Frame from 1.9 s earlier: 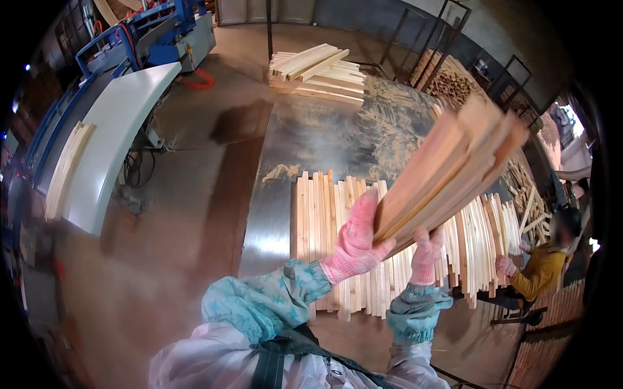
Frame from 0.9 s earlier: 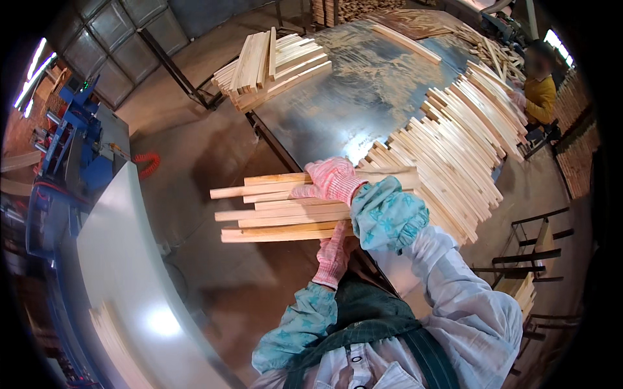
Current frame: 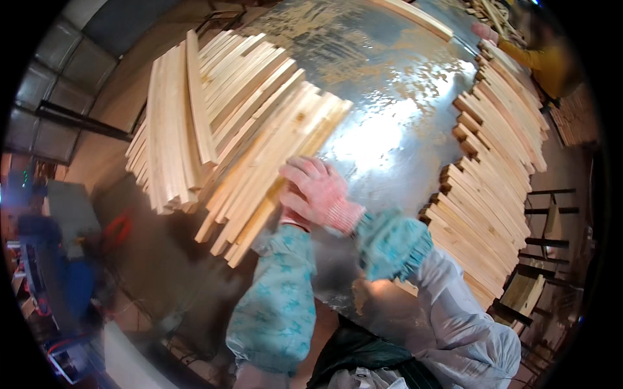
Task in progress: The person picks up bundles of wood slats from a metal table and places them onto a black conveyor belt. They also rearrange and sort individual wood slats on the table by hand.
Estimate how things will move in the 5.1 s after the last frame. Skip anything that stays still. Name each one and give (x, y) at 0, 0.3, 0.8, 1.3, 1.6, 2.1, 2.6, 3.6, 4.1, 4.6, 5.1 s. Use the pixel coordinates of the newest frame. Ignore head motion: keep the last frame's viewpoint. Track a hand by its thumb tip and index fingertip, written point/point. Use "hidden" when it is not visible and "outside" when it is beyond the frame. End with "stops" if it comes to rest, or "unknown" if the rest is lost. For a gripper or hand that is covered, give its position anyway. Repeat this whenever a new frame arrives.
small bundle of wood slats: (273, 170) (274, 162) (267, 154) stops
wide bundle of pale wood slats: (472, 243) (472, 243) (472, 243) (472, 243) (456, 275) (422, 288) (452, 302) (490, 211) (472, 251) (476, 278) (466, 319)
left hand: (291, 168)/(315, 170) (293, 159)/(315, 163) (365, 312)/(361, 318) (407, 344)/(402, 352) (441, 318)/(425, 311) (393, 336)/(380, 331) (428, 336)/(406, 328) (492, 234)/(466, 234) (434, 273)/(417, 263) (438, 302)/(416, 297) (450, 361)/(438, 344)
right hand: (287, 197)/(285, 168) (362, 309)/(358, 299) (444, 335)/(444, 326) (498, 283)/(502, 277) (500, 254)/(497, 248) (490, 298)/(493, 281) (470, 301)/(471, 267) (516, 170)/(513, 160) (506, 243)/(502, 233) (508, 265)/(506, 256) (509, 280)/(500, 274)

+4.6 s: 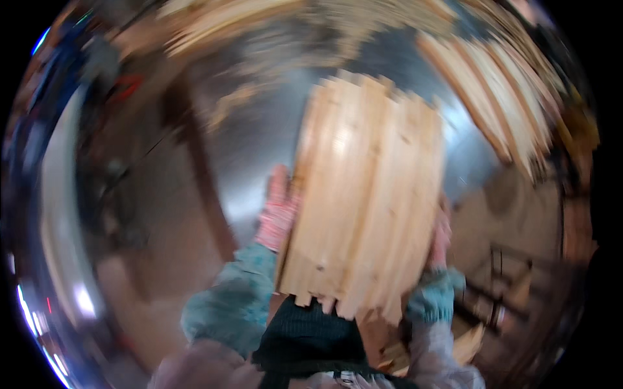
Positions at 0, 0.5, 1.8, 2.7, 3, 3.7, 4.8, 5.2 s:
wide bundle of pale wood slats: (365, 194) (329, 266) (77, 351) (40, 274) (39, 253) (40, 259) (32, 264) (38, 253)
left hand: (300, 193)/(277, 168) (274, 295)/(282, 270) (103, 384)/(101, 379) (46, 287)/(47, 275) (45, 256)/(40, 251) (41, 266)/(39, 262) (42, 266)/(40, 254) (46, 256)/(45, 244)
right hand: (427, 220)/(427, 204) (429, 264)/(418, 252) (80, 310)/(75, 305) (37, 255)/(42, 251) (36, 230)/(40, 230) (41, 239)/(42, 228) (41, 254)/(38, 236) (52, 244)/(50, 226)

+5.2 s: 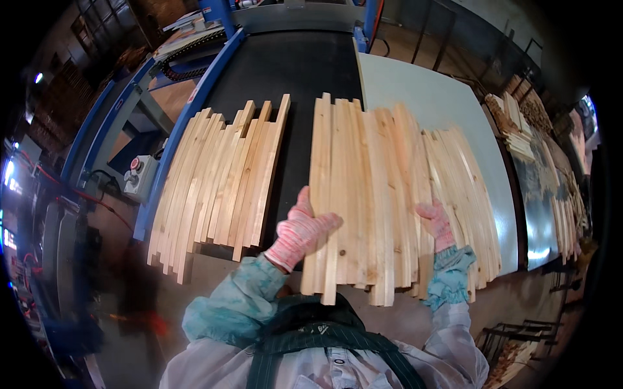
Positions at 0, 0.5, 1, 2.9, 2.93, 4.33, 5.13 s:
wide bundle of pale wood slats: (368, 199) (337, 186) (336, 193) outside outside hidden hidden
loose batch of pale wood slats: (462, 204) (462, 204) (462, 204) outside outside outside hidden
left hand: (332, 219)/(312, 191) (309, 206)/(301, 182) (319, 198)/(305, 172) outside outside outside (510, 354)/(514, 343)
right hand: (413, 211)/(420, 186) (375, 194)/(391, 170) (385, 192)/(404, 185) (462, 379)/(475, 368) (459, 380)/(471, 368) outside (501, 373)/(499, 370)

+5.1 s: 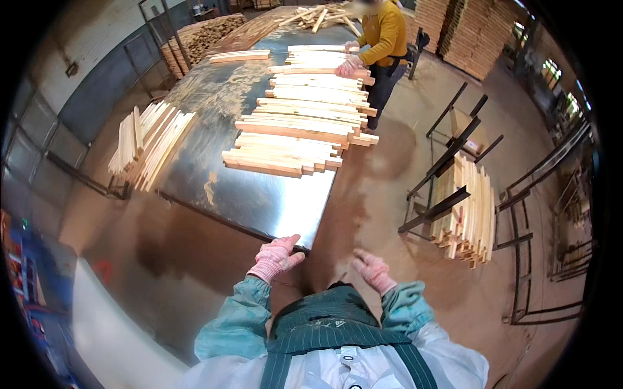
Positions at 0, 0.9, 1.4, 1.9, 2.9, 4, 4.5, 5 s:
narrow bundle of wood slats: (294, 128) (297, 127) (295, 132) (246, 140) (161, 141) (173, 142) hidden hidden
left hand: (301, 256)/(295, 235) (285, 142)/(301, 120) (277, 141)/(295, 123) (253, 156)/(259, 129) (172, 157)/(159, 145) (172, 159)/(172, 150) (237, 178)/(233, 161) (255, 180)/(247, 165)
right hand: (352, 262)/(356, 251) (348, 134)/(356, 128) (370, 142)/(373, 140) (380, 214)/(385, 209) (219, 198)/(222, 193) (210, 199)/(217, 197) (265, 209)/(276, 207) (288, 265)/(294, 260)

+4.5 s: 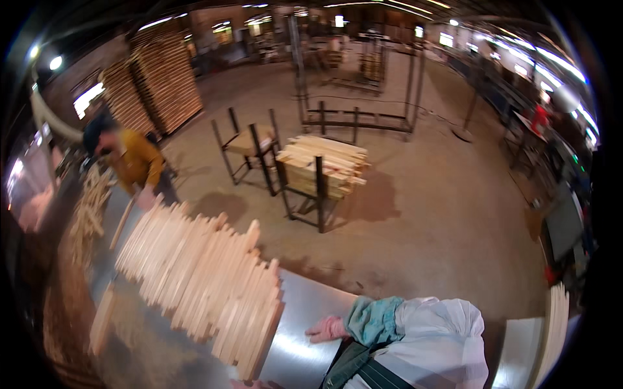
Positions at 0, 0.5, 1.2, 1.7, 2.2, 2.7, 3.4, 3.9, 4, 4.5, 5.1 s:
uneven bundle of pale wood slats: (248, 321) (248, 321) (248, 321) (248, 321) (248, 321) (248, 321) (268, 321) (265, 315) (267, 312) (203, 282) (209, 280)
flat bundle of pale wood slats: (209, 287) (209, 287) (209, 287) (209, 287) (209, 287) (209, 287) (209, 287) (209, 287) (209, 287) (209, 287) (197, 266)
left hand: (257, 374)/(234, 375) (258, 356)/(239, 362) (316, 293)/(295, 292) (321, 270)/(299, 267) (335, 295)/(309, 312) (320, 293)/(314, 315) (304, 339)/(309, 355) (289, 328)/(297, 347) (292, 317)/(297, 336) (224, 279)/(232, 302) (226, 279)/(232, 305)
right hand: (314, 340)/(309, 331) (370, 319)/(363, 316) (407, 244)/(404, 243) (384, 221)/(379, 221) (323, 213)/(319, 215) (243, 224)/(250, 225) (260, 250)/(261, 249) (261, 286)/(242, 290) (263, 280)/(244, 289) (188, 248)/(181, 256) (191, 220)/(200, 224)

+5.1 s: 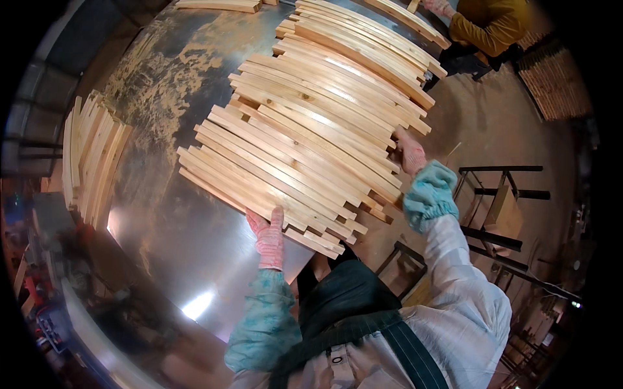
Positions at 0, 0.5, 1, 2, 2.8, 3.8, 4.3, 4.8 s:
uneven bundle of pale wood slats: (277, 180) (268, 185) (253, 194) (243, 256) outside outside outside outside
flat bundle of pale wood slats: (326, 131) (327, 154) (303, 147) (244, 178) (225, 382) outside outside (146, 375)
left hand: (277, 209)/(247, 205) (254, 217)/(235, 213) (225, 227)/(203, 227) (241, 291)/(243, 278) outside outside outside outside
right hand: (397, 131)/(394, 141) (383, 181)/(383, 169) (333, 148)/(338, 129) (286, 204)/(280, 182) outside outside outside outside/(144, 388)

